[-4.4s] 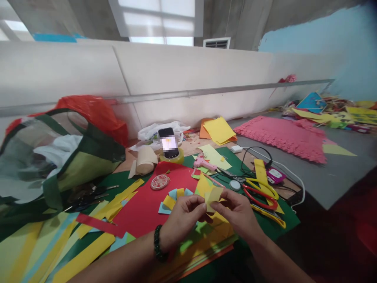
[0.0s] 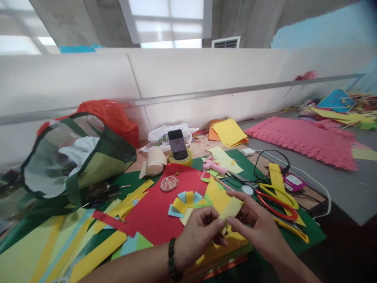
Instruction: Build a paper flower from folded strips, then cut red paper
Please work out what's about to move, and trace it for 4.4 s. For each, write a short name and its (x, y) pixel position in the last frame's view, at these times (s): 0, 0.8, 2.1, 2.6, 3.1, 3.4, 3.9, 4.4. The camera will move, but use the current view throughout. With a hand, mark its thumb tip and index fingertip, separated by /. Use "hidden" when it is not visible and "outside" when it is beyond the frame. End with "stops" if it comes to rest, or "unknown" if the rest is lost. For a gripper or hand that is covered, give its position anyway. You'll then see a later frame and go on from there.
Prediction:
pale yellow paper strip: (231, 210) (227, 208) (209, 185) (209, 186) (209, 186) (219, 195) (222, 200) (222, 201)
scissors with red and yellow handles: (265, 197) (265, 197) (260, 192) (264, 202) (271, 221) (279, 242) (280, 251) hidden
left hand: (232, 219)/(221, 226) (231, 213)/(220, 224) (212, 193)/(204, 202) (210, 192)/(204, 201) (212, 194)/(205, 204) (219, 203)/(212, 212) (223, 209)/(216, 214) (223, 209)/(216, 214)
right hand: (227, 214)/(224, 194) (225, 209)/(225, 189) (272, 199)/(264, 190) unknown

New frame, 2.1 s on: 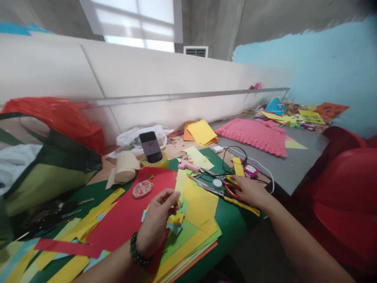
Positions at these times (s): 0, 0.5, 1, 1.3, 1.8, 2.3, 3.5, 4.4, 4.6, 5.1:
pale yellow paper strip: (180, 184) (180, 185) (180, 185) (188, 191) (192, 196) (192, 197) (173, 188) (168, 185) (170, 187) (173, 186)
scissors with red and yellow handles: (227, 183) (228, 191) (230, 206) (231, 222) (227, 228) hidden (216, 177) (208, 197) (211, 197) (204, 210)
left hand: (182, 191)/(177, 201) (181, 190)/(177, 201) (181, 192)/(177, 203) (188, 199)/(184, 210) (192, 204)/(188, 210) (192, 204)/(187, 210) (178, 189)/(171, 190) (172, 185)/(166, 186) (175, 186)/(168, 186) (177, 190)/(176, 188)

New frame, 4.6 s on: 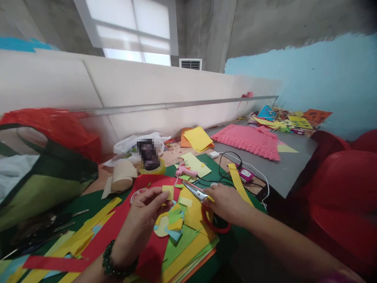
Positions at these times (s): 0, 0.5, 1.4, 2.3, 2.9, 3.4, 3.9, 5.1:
pale yellow paper strip: (168, 193) (170, 192) (177, 199) (179, 199) (173, 194) stops
scissors with red and yellow handles: (207, 201) (193, 219) stops
pink hot glue gun: (187, 171) (182, 170) (192, 172) (196, 176) (212, 186) (202, 206) (202, 204) (205, 200)
left hand: (172, 191)/(165, 192) (175, 196)/(173, 194) (182, 204)/(179, 200) (177, 195)/(181, 203) (175, 194)/(175, 197) (175, 198)/(172, 199) stops
right hand: (204, 197)/(204, 194) (185, 174)/(187, 169) (177, 195)/(182, 186) (181, 192)/(186, 185) (200, 196)/(202, 195) (196, 218)/(206, 216) (197, 213)/(208, 213) (199, 209)/(212, 212)

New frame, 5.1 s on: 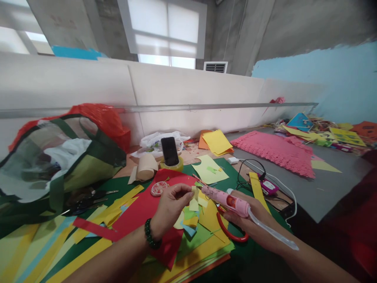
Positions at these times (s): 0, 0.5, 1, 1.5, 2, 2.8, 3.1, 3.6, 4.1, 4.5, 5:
pale yellow paper strip: (195, 192) (195, 190) (195, 190) (195, 190) (195, 191) (202, 197) (202, 198) (202, 201) (202, 199) (202, 201) (212, 223)
pink hot glue gun: (227, 201) (228, 179) (228, 167) (228, 160) (221, 164) stops
left hand: (198, 193)/(193, 195) (198, 191)/(192, 194) (199, 191)/(192, 194) (197, 191)/(191, 192) (198, 191)/(193, 194) (203, 197)/(199, 199) (205, 197)/(201, 201) (205, 198)/(201, 202) (207, 199)/(201, 204) (207, 200)/(200, 204) (212, 221)/(203, 221)

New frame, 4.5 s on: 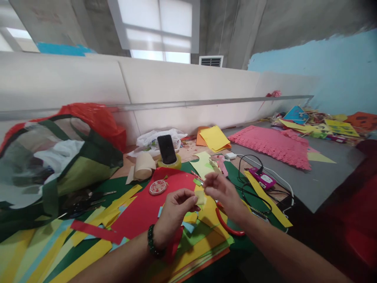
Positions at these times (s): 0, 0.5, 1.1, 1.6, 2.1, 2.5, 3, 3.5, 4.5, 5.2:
pale yellow paper strip: (200, 198) (209, 220) (207, 212) (206, 208) (206, 207) (206, 208) (207, 210) (198, 196) (198, 210) hidden
left hand: (204, 196)/(198, 201) (209, 218)/(201, 218) (206, 211)/(202, 214) (205, 206)/(199, 209) (205, 206)/(199, 209) unknown
right hand: (205, 184)/(207, 177) (163, 155)/(173, 141) (161, 156)/(174, 137) (165, 150)/(167, 146) (167, 148)/(169, 146) (167, 149)/(170, 147) (169, 149)/(171, 147) (191, 144)/(187, 149) (201, 225)/(199, 217) (194, 195)/(193, 201)

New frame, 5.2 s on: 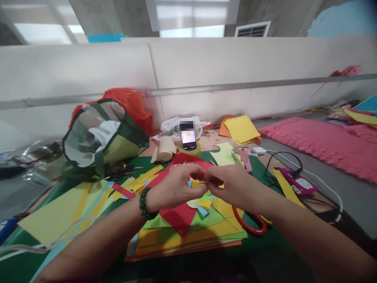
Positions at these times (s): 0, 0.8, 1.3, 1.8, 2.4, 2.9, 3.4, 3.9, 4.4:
pink hot glue gun: (244, 156) (244, 156) (243, 154) (270, 136) (247, 157) (222, 180) (217, 182) (211, 184) (213, 182)
left hand: (203, 188)/(207, 183) (190, 193)/(189, 192) (186, 233)/(184, 229) (181, 234)/(180, 234) (183, 232)/(181, 229) (183, 230)/(179, 228) (183, 227)/(180, 226) (185, 225)/(182, 223) (184, 222)/(179, 218)
right hand: (211, 183)/(209, 188) (240, 171)/(250, 176) (240, 162)/(245, 163) (257, 144)/(266, 155) unknown

